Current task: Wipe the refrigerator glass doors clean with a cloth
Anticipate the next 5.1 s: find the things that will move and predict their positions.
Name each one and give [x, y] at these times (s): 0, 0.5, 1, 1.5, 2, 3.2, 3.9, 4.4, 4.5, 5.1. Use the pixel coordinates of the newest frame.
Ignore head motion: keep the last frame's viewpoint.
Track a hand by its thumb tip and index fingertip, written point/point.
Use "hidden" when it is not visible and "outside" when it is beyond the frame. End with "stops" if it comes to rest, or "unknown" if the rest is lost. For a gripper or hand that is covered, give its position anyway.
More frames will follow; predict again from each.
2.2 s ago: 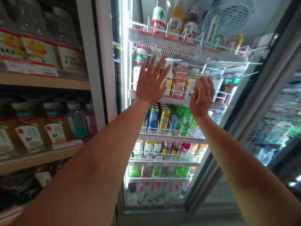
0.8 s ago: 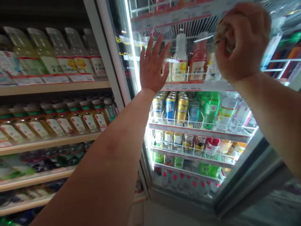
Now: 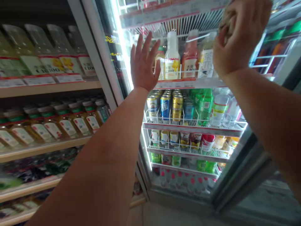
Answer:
beige patterned cloth: [229, 26] [205, 44] [202, 49] [212, 34] [208, 44] [216, 33] [205, 32] [205, 35] [203, 34] [198, 53]
left hand: [156, 61]/[159, 41] [159, 63]/[159, 42] [160, 64]/[158, 41] [160, 62]/[157, 42] [162, 62]/[159, 41] [160, 60]/[163, 38] [161, 60]/[158, 41] stops
right hand: [217, 36]/[215, 21] [204, 42]/[197, 31] [199, 48]/[189, 45] [206, 41]/[194, 36] [203, 48]/[194, 36] [207, 40]/[198, 26] [200, 49]/[189, 42] [197, 54]/[186, 46] [198, 54]/[186, 47] [195, 60]/[183, 54]

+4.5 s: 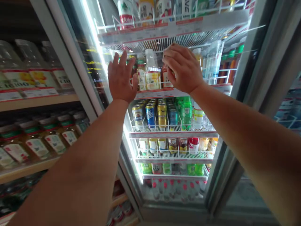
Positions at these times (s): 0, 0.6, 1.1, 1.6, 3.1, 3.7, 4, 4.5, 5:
beige patterned cloth: [168, 55] [168, 69] [168, 70] [180, 59] [165, 74] hidden hidden hidden [174, 65]
right hand: [168, 71]/[157, 64] [166, 76]/[156, 70] [166, 71]/[158, 64] [176, 58]/[173, 49] [165, 75]/[156, 68] [165, 73]/[154, 68] [166, 74]/[154, 68] [164, 78]/[153, 72] [169, 69]/[160, 60]

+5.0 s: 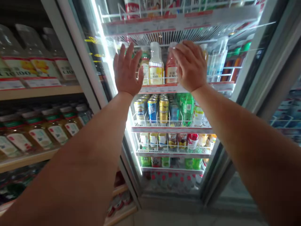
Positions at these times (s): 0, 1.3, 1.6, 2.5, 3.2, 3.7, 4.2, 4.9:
beige patterned cloth: [181, 60] [183, 61] [182, 60] [180, 61] [169, 83] [179, 70] [184, 61] [173, 73]
right hand: [176, 64]/[167, 55] [178, 63]/[170, 53] [179, 62]/[171, 52] [177, 64]/[171, 50] [176, 89]/[165, 86] [176, 76]/[166, 65] [182, 69]/[178, 50] [176, 79]/[165, 68]

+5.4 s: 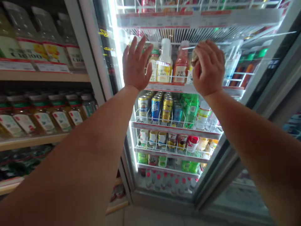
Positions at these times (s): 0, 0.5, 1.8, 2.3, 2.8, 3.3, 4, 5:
beige patterned cloth: [196, 58] [189, 68] [185, 63] [151, 65] [163, 58] [161, 72] [164, 53] [167, 79]
left hand: [151, 66]/[152, 46] [149, 66]/[152, 46] [150, 66]/[155, 44] [152, 66]/[151, 42] [155, 71]/[160, 53] [160, 83]/[157, 70] [166, 74]/[172, 56] [164, 88]/[173, 78]
right hand: [196, 64]/[188, 52] [189, 70]/[179, 59] [189, 79]/[178, 64] [150, 67]/[139, 43] [184, 79]/[179, 60] [188, 79]/[180, 61] stops

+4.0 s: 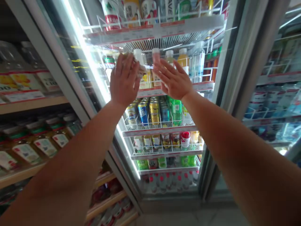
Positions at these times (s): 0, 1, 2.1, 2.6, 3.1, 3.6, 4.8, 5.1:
beige patterned cloth: [134, 65] [142, 88] [124, 71] [136, 86] [131, 71] [137, 77] [133, 76] [130, 77]
left hand: [141, 83]/[142, 67] [142, 96]/[148, 86] [135, 91]/[137, 76] [139, 99]/[144, 93] [142, 88]/[145, 75] [138, 89]/[139, 73] [138, 85]/[138, 73] [134, 81]/[132, 74]

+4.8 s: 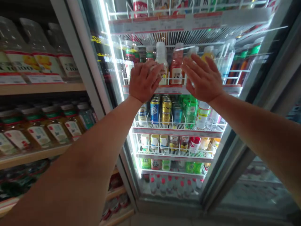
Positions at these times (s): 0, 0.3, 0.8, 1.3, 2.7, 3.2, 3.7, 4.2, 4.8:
beige patterned cloth: [156, 69] [154, 69] [146, 53] [158, 64] hidden [137, 62] [156, 70] [184, 75] [183, 73]
left hand: [160, 79]/[161, 66] [159, 73]/[155, 67] [158, 65]/[152, 42] [165, 89]/[166, 62] unknown
right hand: [188, 80]/[178, 65] [188, 81]/[178, 65] [189, 84]/[176, 62] [187, 82]/[176, 65] [187, 81]/[178, 64] [188, 82]/[178, 65] [187, 82]/[177, 62] [181, 84]/[184, 55] [190, 75]/[182, 65]

